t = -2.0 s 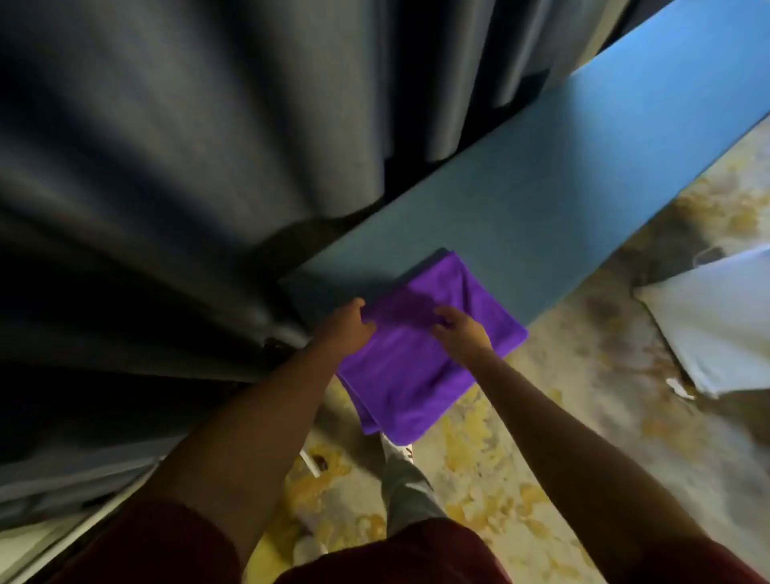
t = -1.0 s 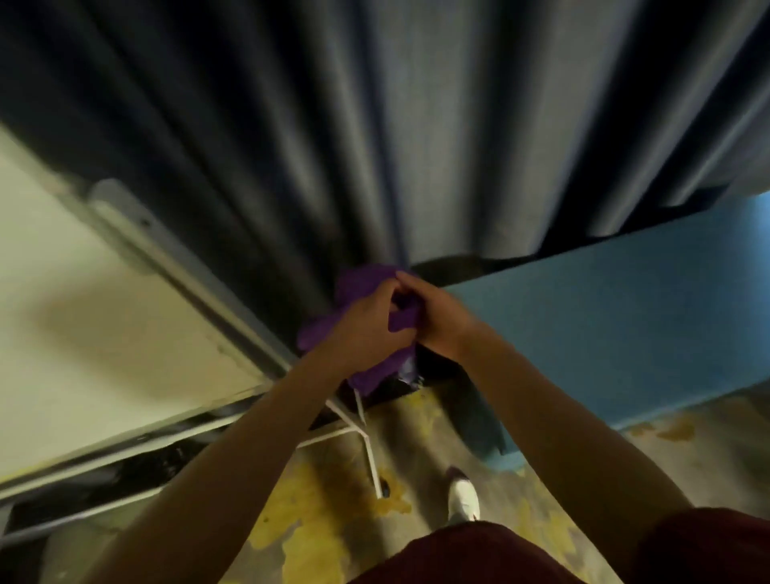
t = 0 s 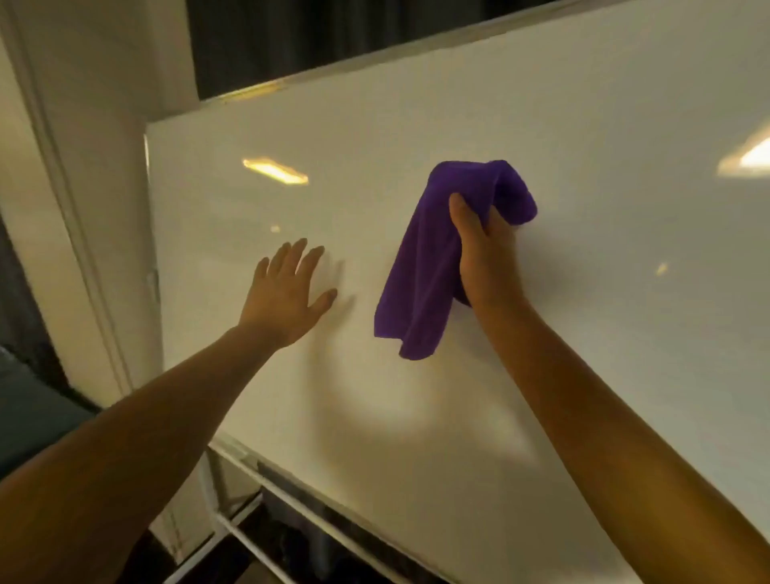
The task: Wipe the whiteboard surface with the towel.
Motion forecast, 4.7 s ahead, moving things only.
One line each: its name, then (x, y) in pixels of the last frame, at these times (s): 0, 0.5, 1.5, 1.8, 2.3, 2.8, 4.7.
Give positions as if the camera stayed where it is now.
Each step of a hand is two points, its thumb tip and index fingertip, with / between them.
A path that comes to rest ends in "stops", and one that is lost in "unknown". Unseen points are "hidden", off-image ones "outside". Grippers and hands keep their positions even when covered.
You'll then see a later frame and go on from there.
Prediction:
purple towel: (442, 247) (300, 109) (168, 117) (165, 128) (160, 139) (182, 137) (319, 120)
left hand: (333, 289)/(315, 247) (208, 198)/(198, 172) (154, 208)/(156, 192) (178, 216)/(178, 199) (196, 202)/(191, 178) (205, 203)/(202, 179) (365, 205)/(366, 175)
right hand: (456, 197)/(446, 207) (294, 65)/(289, 78) (144, 87)/(160, 86) (143, 101)/(155, 97) (129, 115)/(150, 116) (155, 109)/(181, 111) (293, 82)/(328, 88)

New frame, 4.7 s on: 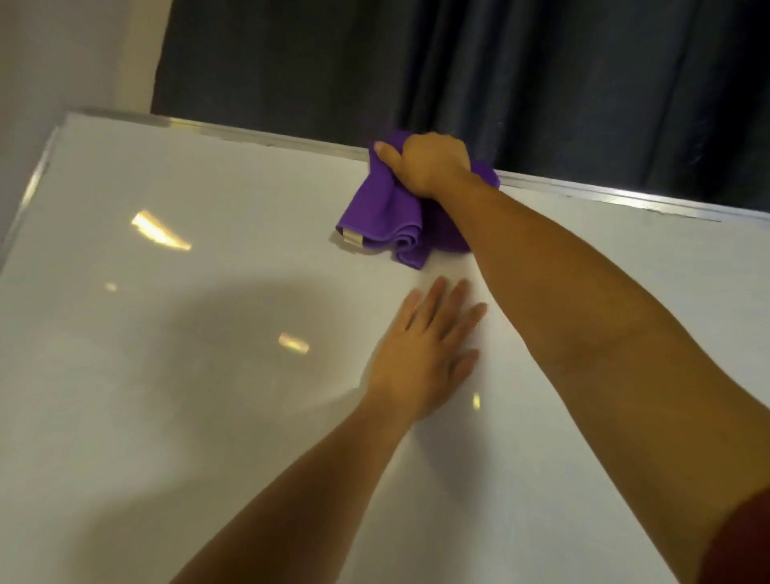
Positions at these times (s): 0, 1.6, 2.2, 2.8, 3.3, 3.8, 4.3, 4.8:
purple towel: (403, 207) outside outside outside outside outside outside outside
left hand: (469, 350)/(472, 306) outside outside outside outside outside outside outside
right hand: (379, 147)/(412, 170) outside outside outside outside outside outside outside

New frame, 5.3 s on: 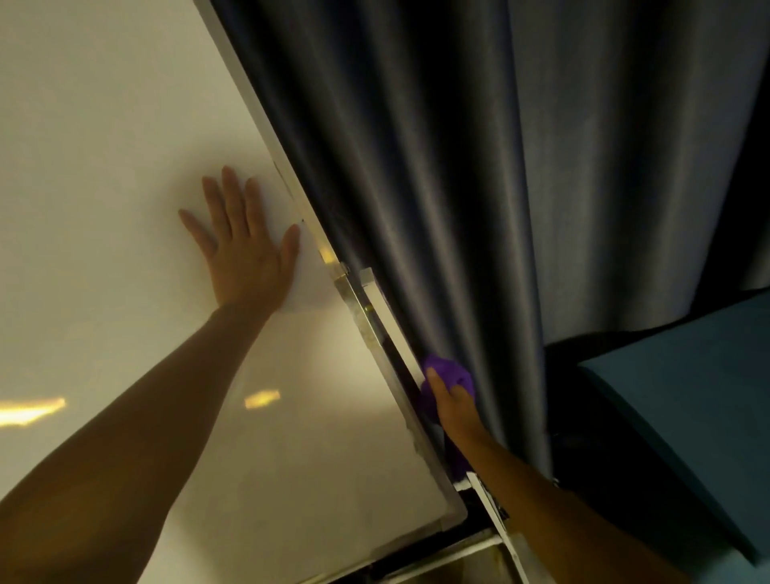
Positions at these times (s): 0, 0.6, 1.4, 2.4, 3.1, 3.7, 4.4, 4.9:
purple towel: (448, 391) (445, 395) (404, 375) (357, 349) (357, 340) (399, 415) (412, 418) (459, 432)
left hand: (294, 223)/(245, 178) (288, 222)/(240, 177) (286, 245)/(244, 196) (283, 248)/(244, 198) (289, 242)/(245, 196) (296, 244)/(246, 203) (311, 231)/(257, 201) (335, 243)/(272, 210)
right hand: (430, 374)/(425, 389) (439, 386)/(435, 403) (354, 361)/(375, 345) (348, 289)/(363, 265) (363, 253)/(348, 265) (409, 336)/(403, 334) (413, 344)/(404, 347) (440, 381)/(441, 388)

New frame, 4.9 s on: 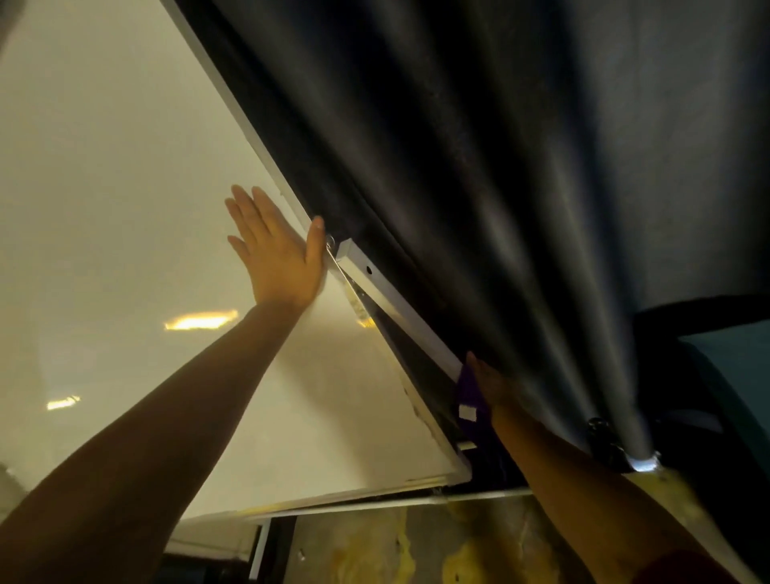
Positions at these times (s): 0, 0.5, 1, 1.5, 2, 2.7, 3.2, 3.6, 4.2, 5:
purple towel: (474, 407) (416, 333) (411, 382) (396, 394) (433, 443) (431, 485) (418, 481) (400, 484) (349, 488) (280, 504)
left hand: (315, 218)/(253, 190) (311, 210)/(257, 185) (309, 222)/(257, 196) (323, 286)/(276, 235) (324, 301)/(281, 250) (403, 412)/(421, 393) (403, 434)/(426, 402) (399, 445)/(424, 412) (318, 486)/(344, 471) (262, 481)/(282, 463)
right hand: (462, 352)/(460, 360) (421, 281)/(414, 288) (374, 349)/(374, 352) (361, 352)/(381, 339) (412, 399)/(429, 392) (416, 429)/(438, 422) (449, 470)/(457, 463) (440, 488)/(431, 474) (369, 496)/(379, 483) (292, 507)/(315, 514)

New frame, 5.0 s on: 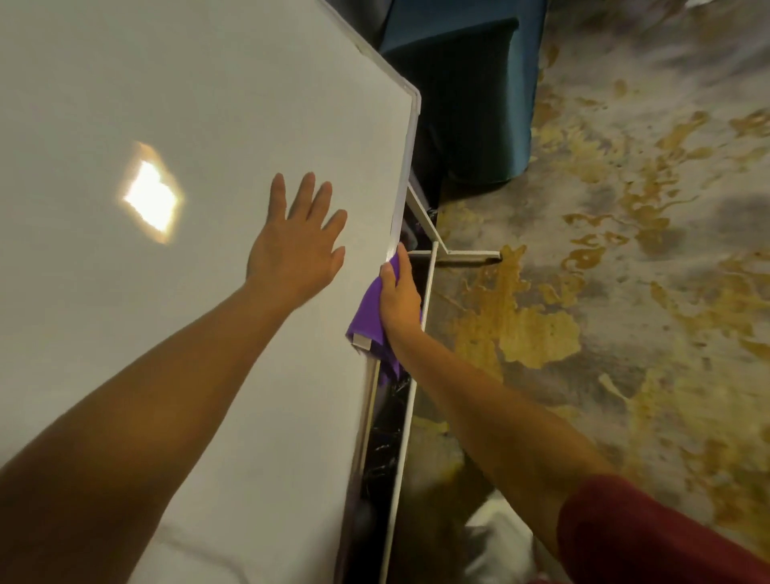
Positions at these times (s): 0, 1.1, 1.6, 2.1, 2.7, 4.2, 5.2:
purple towel: (378, 319) (361, 417) (353, 496) outside outside outside outside
left hand: (348, 249)/(340, 198) (314, 318)/(292, 259) outside/(247, 542) outside outside outside outside
right hand: (388, 265)/(404, 250) (366, 372)/(372, 345) (355, 456)/(358, 423) outside/(343, 557) outside outside outside

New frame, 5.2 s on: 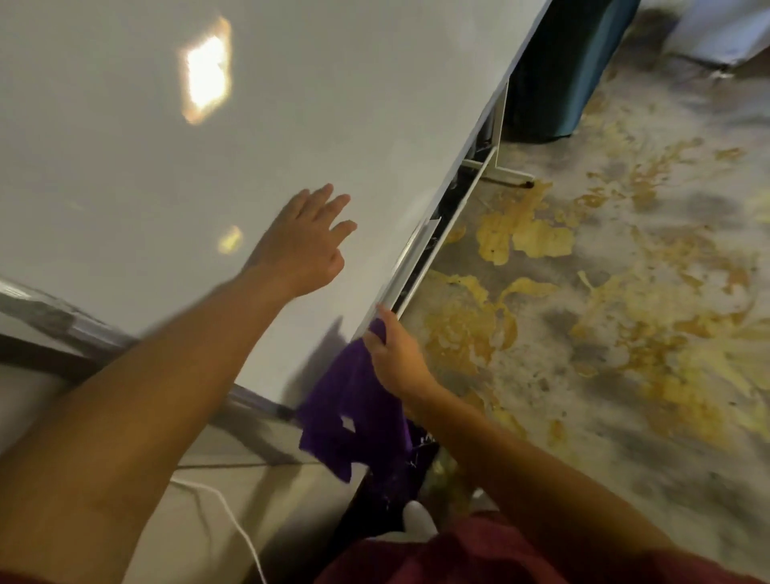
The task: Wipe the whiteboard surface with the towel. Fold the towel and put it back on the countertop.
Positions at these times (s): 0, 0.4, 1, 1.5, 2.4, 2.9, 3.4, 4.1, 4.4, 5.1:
purple towel: (355, 407) (442, 213) (370, 317) (339, 423) (631, 52) outside outside outside outside outside
left hand: (338, 247)/(347, 214) (334, 230)/(334, 199) (324, 243)/(326, 213) (375, 271)/(371, 282) outside outside outside outside outside outside
right hand: (370, 333)/(374, 310) (408, 225)/(410, 212) (350, 378)/(346, 368) (332, 374)/(313, 361) (705, 18)/(707, 4) outside outside outside outside outside

